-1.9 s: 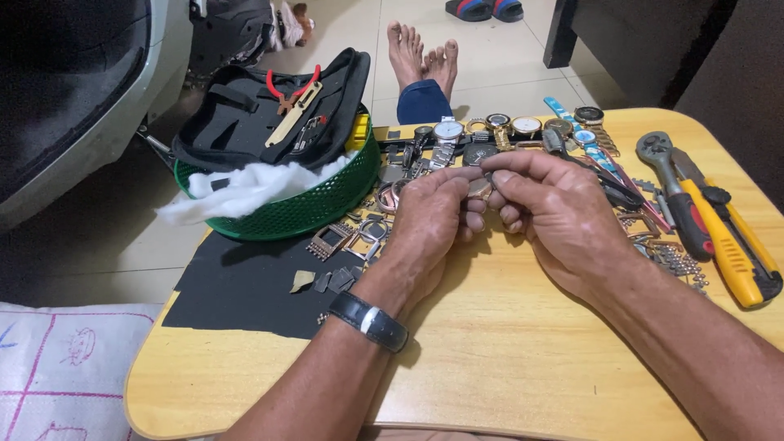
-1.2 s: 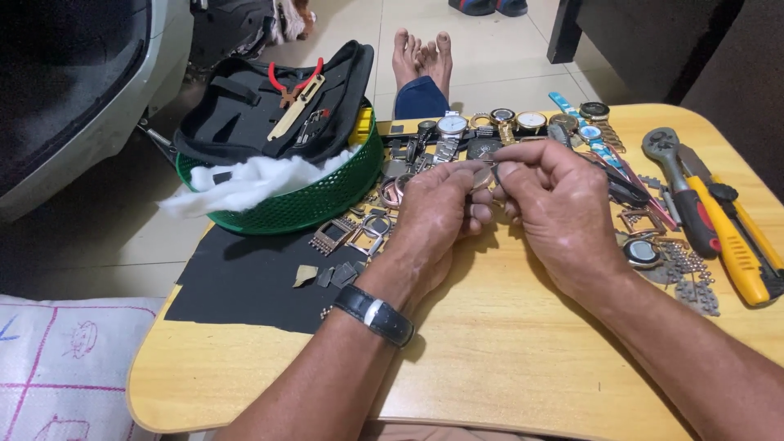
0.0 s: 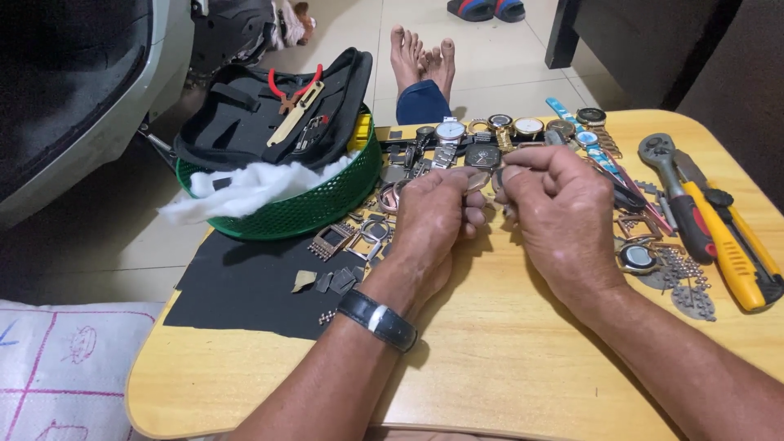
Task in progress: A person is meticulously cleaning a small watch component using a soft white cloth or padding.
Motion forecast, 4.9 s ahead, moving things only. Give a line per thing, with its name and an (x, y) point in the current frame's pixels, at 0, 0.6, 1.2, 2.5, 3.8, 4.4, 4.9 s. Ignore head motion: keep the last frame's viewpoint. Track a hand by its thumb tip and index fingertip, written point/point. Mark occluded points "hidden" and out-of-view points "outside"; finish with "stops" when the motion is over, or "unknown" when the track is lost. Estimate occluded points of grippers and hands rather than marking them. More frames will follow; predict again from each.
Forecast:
small round gold watch case: (478, 180) (481, 183) (483, 185) (480, 178) (493, 189) (484, 186) (492, 187)
left hand: (465, 177)/(478, 169) (473, 174)/(484, 180) (481, 180)/(488, 189) (471, 173)/(485, 175) (480, 180)/(497, 172) (470, 177)/(484, 169) (476, 178)/(490, 172)
right hand: (510, 176)/(507, 160) (505, 186)/(500, 173) (501, 185)/(496, 171) (504, 182)/(501, 168) (510, 178)/(502, 163) (502, 186)/(493, 169) (507, 181)/(495, 166)

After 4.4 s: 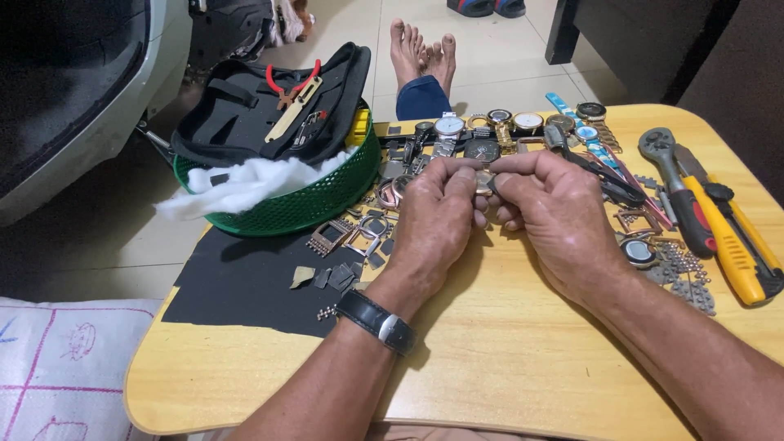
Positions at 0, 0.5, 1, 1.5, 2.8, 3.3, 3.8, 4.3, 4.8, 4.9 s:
left hand: (468, 175)/(483, 166) (475, 175)/(489, 169) (489, 183)/(482, 163) (492, 193)/(492, 169) (486, 188)/(483, 166) (485, 189)/(488, 169) (487, 192)/(486, 169) (492, 195)/(492, 172) (471, 184)/(466, 167) (474, 184)/(470, 166)
right hand: (501, 183)/(492, 167) (506, 178)/(494, 163) (512, 174)/(498, 163) (516, 172)/(499, 159) (510, 173)/(505, 169) stops

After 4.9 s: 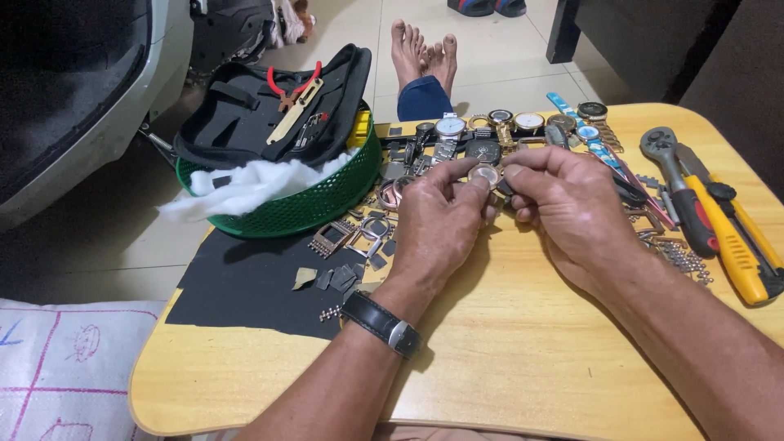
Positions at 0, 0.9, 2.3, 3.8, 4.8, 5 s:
small round gold watch case: (484, 176) (486, 177) (487, 179) (490, 177) (504, 181) (494, 176)
left hand: (476, 182)/(472, 164) (476, 186)/(475, 162) (482, 186)/(483, 162) (482, 181)/(483, 164) (499, 176)/(505, 169) (484, 176)/(502, 178)
right hand: (508, 170)/(506, 157) (513, 168)/(508, 156) (503, 173)/(502, 166) (504, 173)/(502, 162) (514, 155)/(507, 160) (500, 166)/(498, 159)

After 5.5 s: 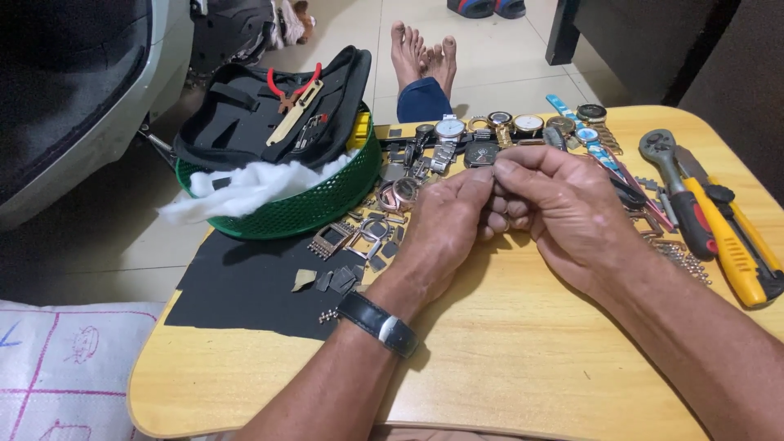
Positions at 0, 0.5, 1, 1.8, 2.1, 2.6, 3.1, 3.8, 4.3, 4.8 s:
left hand: (485, 176)/(509, 189) (481, 176)/(502, 179) (487, 176)/(494, 162) (490, 177)/(499, 170) (488, 174)/(505, 174) stops
right hand: (500, 158)/(499, 154) (498, 160)/(502, 160) (519, 152)/(517, 156) (507, 158)/(505, 166) (508, 154)/(505, 164) (508, 153)/(505, 163) (510, 158)/(504, 157) (511, 156)/(507, 162) (523, 154)/(516, 158) (517, 158)/(516, 154)

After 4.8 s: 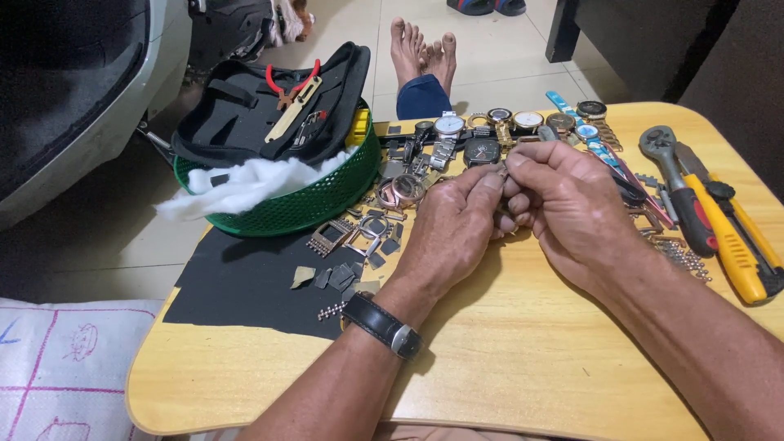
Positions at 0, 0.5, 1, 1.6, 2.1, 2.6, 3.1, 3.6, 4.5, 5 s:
right hand: (516, 156)/(515, 151) (508, 158)/(515, 152) (508, 161)/(511, 156) (515, 157)/(511, 151) (519, 157)/(508, 150) (517, 165)/(503, 141) (504, 167)/(496, 148) (505, 164)/(496, 147) (510, 163)/(501, 149) (525, 157)/(516, 142)

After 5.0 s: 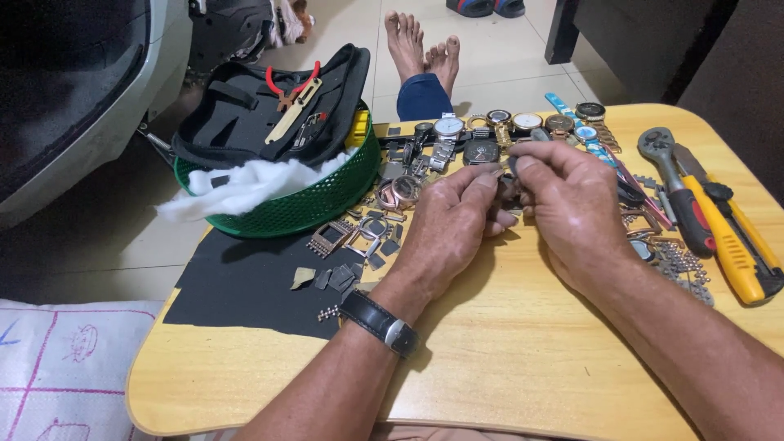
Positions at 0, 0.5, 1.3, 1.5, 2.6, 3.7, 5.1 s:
small dark sandpaper piece: (512, 164) (503, 174) (501, 173) (508, 172) (508, 167) (507, 174) (498, 178)
left hand: (484, 180)/(497, 169) (487, 186)/(489, 170) (493, 182)/(492, 174) (491, 183)/(494, 175) (498, 188)/(496, 167) (491, 194)/(487, 164) (504, 201)/(484, 166)
right hand: (525, 159)/(516, 144) (511, 170)/(507, 155) (513, 170)/(508, 156) (527, 166)/(522, 152) (514, 167)/(511, 155) (513, 173)/(497, 155) (506, 174)/(500, 167)

